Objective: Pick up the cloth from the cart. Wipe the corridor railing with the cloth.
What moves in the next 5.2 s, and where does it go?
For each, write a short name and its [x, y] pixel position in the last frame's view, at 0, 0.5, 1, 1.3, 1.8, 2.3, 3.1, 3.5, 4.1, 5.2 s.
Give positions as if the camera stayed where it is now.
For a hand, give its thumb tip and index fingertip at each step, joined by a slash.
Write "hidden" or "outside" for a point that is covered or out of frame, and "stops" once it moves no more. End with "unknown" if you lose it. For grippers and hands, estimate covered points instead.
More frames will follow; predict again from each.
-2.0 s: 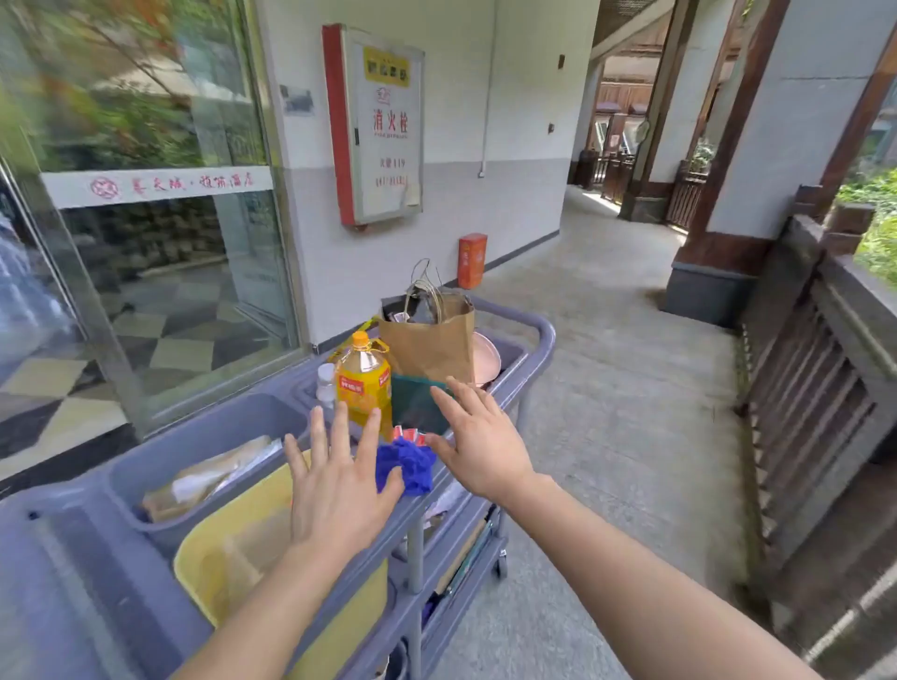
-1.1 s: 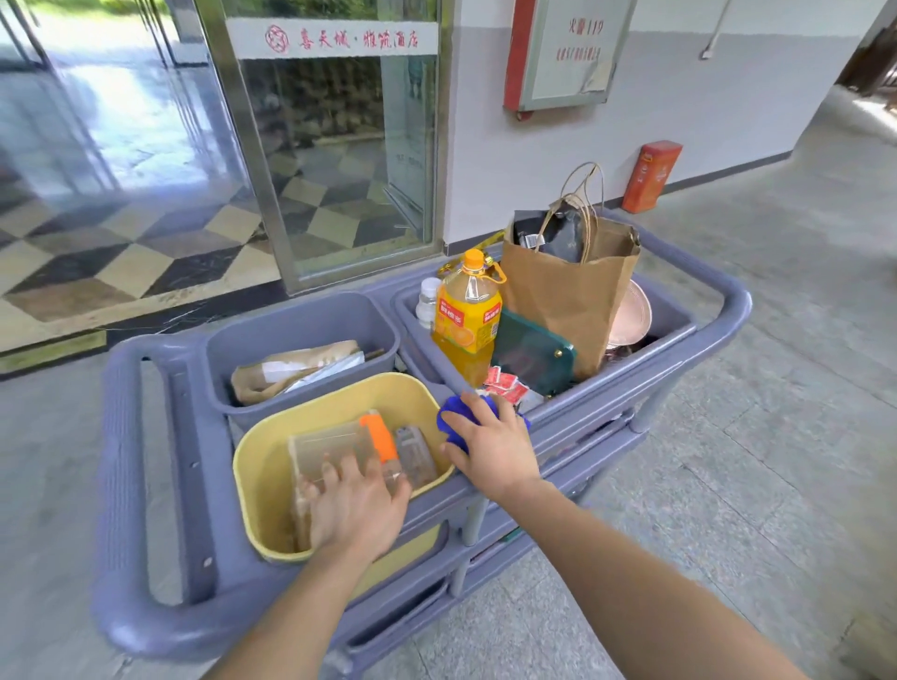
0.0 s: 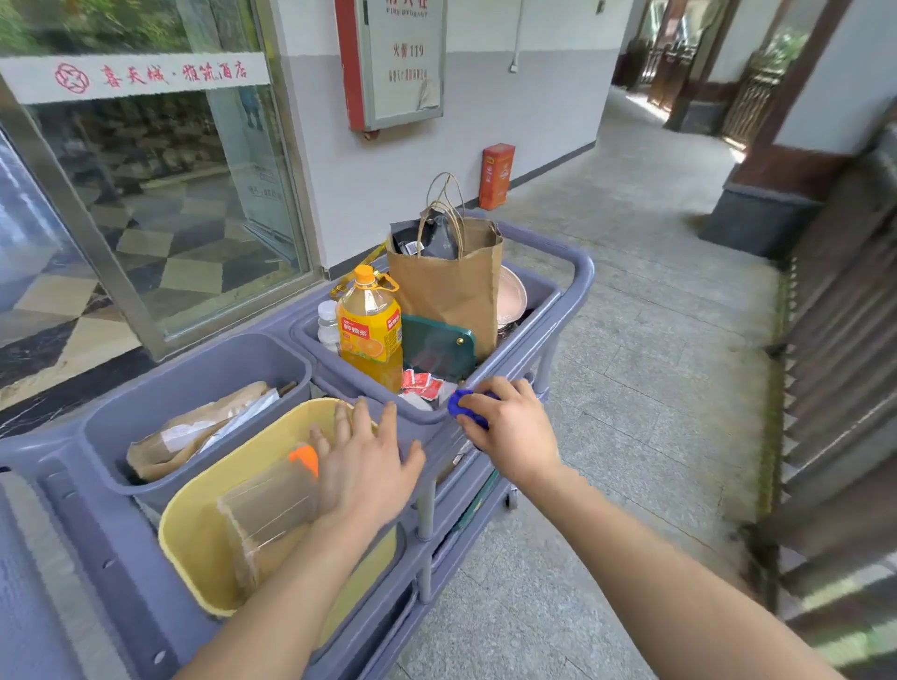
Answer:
blue cloth: [469, 405] [699, 477] outside outside hidden hidden hidden hidden outside outside
left hand: [413, 439]/[386, 401] [600, 465]/[578, 405] outside outside outside outside outside outside outside outside
right hand: [467, 415]/[468, 407] [687, 485]/[691, 480] outside outside unknown

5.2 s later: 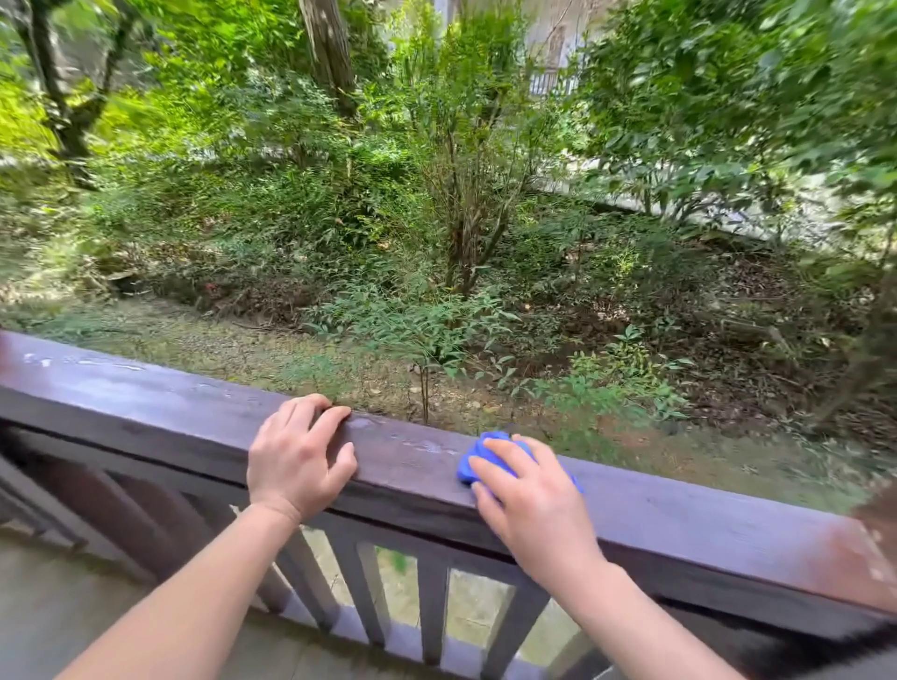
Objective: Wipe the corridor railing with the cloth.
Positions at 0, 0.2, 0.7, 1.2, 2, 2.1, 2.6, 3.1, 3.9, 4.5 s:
blue cloth: [493, 461] [518, 453] [417, 452] [409, 438] [339, 417] [321, 418] [310, 410] [257, 400] [194, 388] [181, 372]
left hand: [346, 445]/[340, 420] [347, 443]/[339, 421] [349, 451]/[337, 431] [352, 452]/[337, 430] [172, 398]/[174, 386] [174, 399]/[178, 389] [175, 398]/[182, 385] [175, 400]/[184, 387] [173, 400]/[175, 392] [78, 399]/[79, 393]
right hand: [489, 480]/[487, 473] [518, 464]/[519, 453] [397, 470]/[403, 454] [407, 448]/[408, 436] [336, 421]/[337, 418] [312, 432]/[319, 425] [308, 410]/[313, 405] [240, 417]/[253, 411] [179, 408]/[190, 400] [170, 385]/[177, 378]

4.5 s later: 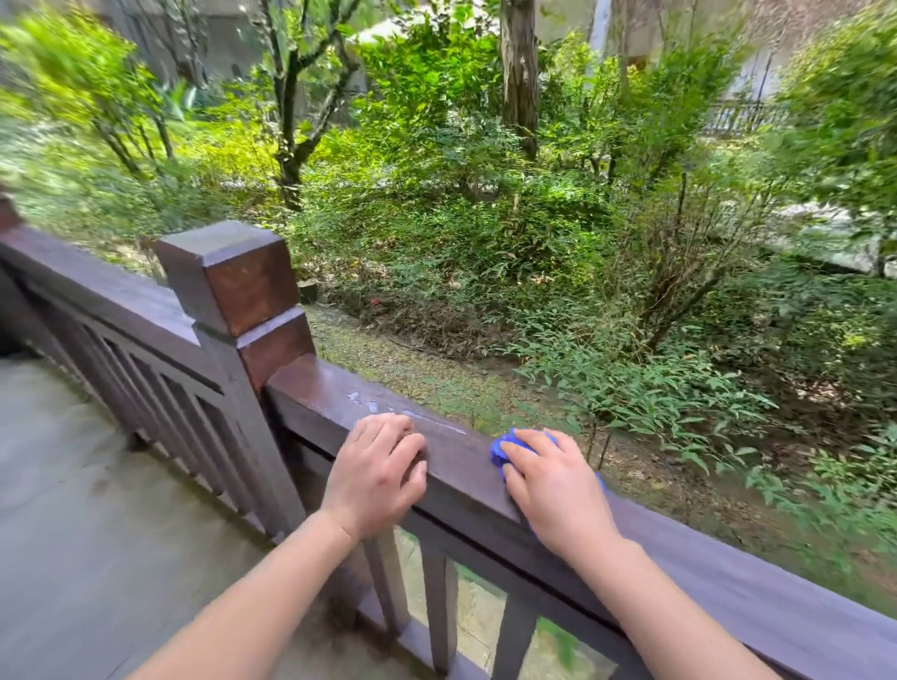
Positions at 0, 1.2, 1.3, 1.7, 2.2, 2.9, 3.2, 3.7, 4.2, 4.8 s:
blue cloth: [517, 450] [432, 410] [412, 415] [396, 411] [401, 391] [358, 395] [329, 400] [295, 387] [297, 389] [281, 411]
left hand: [419, 461]/[415, 452] [329, 404]/[333, 388] [330, 404]/[334, 388] [323, 399]/[322, 390] [246, 266]/[242, 253] [243, 255]/[246, 241] [243, 254]/[246, 241] [241, 256]/[244, 241] [244, 260]/[246, 246] [241, 290]/[228, 245]
right hand: [511, 465]/[507, 453] [428, 415]/[433, 409] [401, 428]/[410, 422] [384, 424]/[395, 419] [386, 391]/[396, 390] [354, 407]/[359, 401] [313, 420]/[321, 416] [283, 404]/[292, 403] [288, 410]/[290, 406] [285, 426]/[275, 418]

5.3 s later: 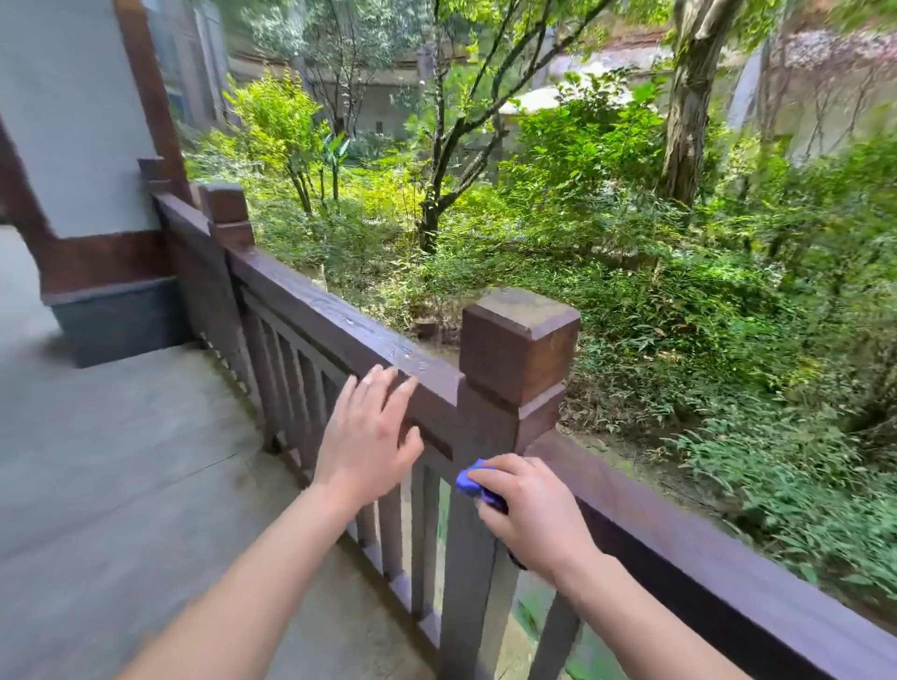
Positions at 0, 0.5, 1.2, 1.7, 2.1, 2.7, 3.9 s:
blue cloth: [479, 484] [365, 392] [439, 351] [441, 359] [419, 353] [427, 357] [435, 354]
left hand: [409, 431]/[406, 383] [301, 382]/[309, 353] [381, 346]/[390, 335] stops
right hand: [482, 501]/[469, 480] [361, 400]/[359, 389] [431, 359]/[437, 351] [431, 365]/[438, 362] [405, 353]/[419, 356] [429, 346]/[433, 352] [423, 351]/[429, 356]

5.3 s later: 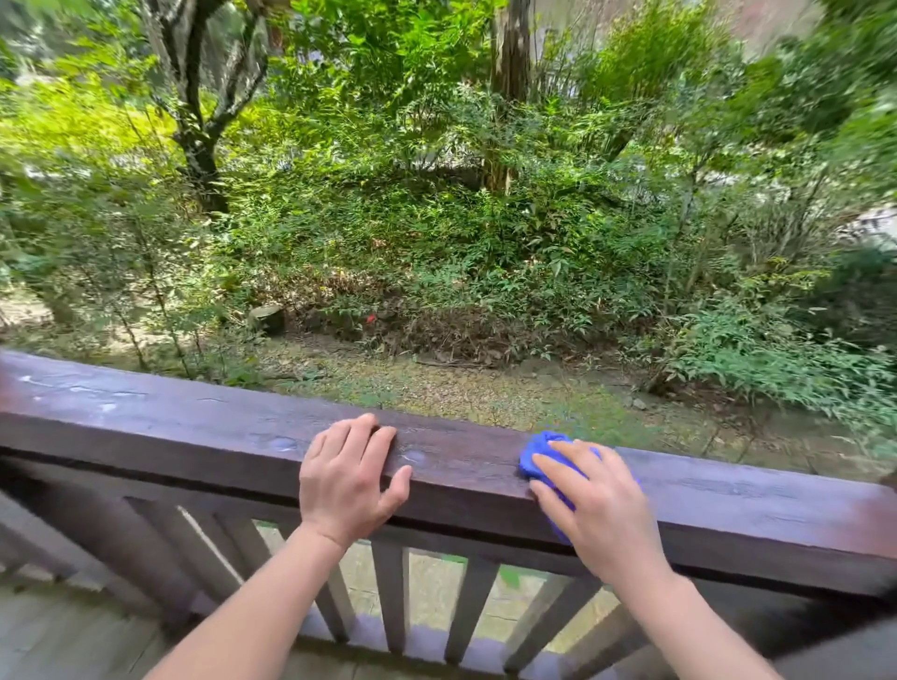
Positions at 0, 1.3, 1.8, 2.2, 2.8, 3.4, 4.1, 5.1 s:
blue cloth: [549, 460] [464, 433] [437, 451] [430, 446] [421, 422] [362, 425] [333, 419] [290, 391]
left hand: [401, 455]/[383, 432] [395, 457]/[381, 431] [397, 452]/[381, 431] [398, 450]/[381, 431] [402, 463]/[384, 441] [186, 418]/[178, 402] [191, 417]/[191, 398] [192, 417]/[192, 401]
right hand: [541, 482]/[540, 467] [466, 432]/[465, 430] [438, 472]/[433, 466] [427, 471]/[420, 463] [423, 432]/[418, 426] [358, 444]/[358, 433] [332, 428]/[334, 419] [282, 379]/[289, 371]

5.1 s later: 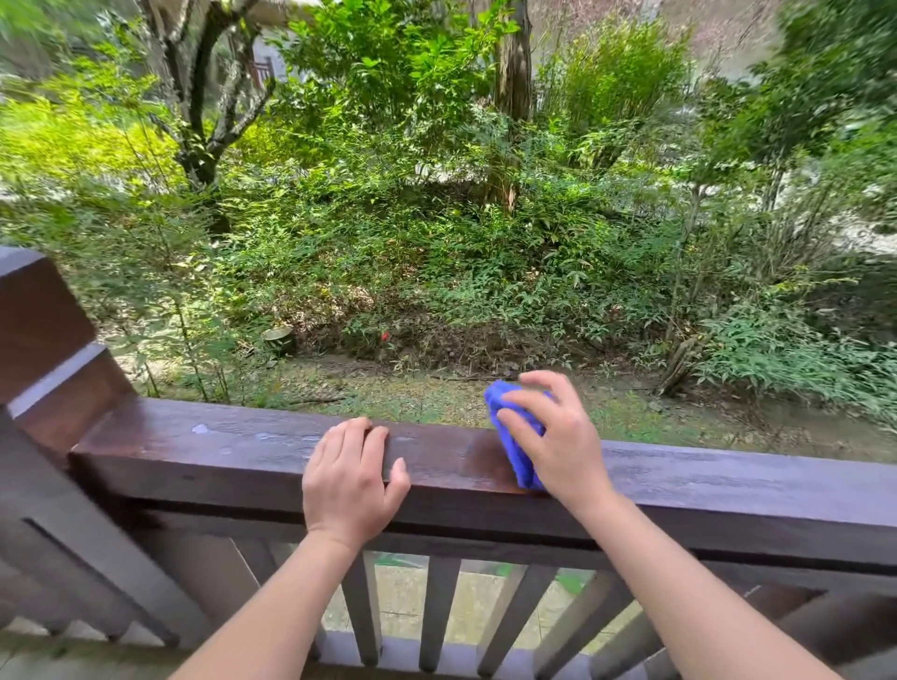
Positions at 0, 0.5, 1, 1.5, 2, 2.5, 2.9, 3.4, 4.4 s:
blue cloth: [513, 425] [437, 449] [395, 427] [365, 430] [329, 448] [320, 434] [292, 421] [224, 437] [194, 426]
left hand: [393, 456]/[376, 439] [395, 460]/[377, 442] [373, 462]/[371, 447] [67, 353]/[36, 315] [5, 307]/outside outside outside outside outside
right hand: [505, 414]/[505, 405] [434, 469]/[430, 459] [394, 437]/[393, 432] [364, 445]/[365, 443] [320, 477]/[323, 461] [313, 434]/[320, 429] [280, 422]/[286, 416] [209, 465]/[220, 459] [181, 411]/[193, 414]

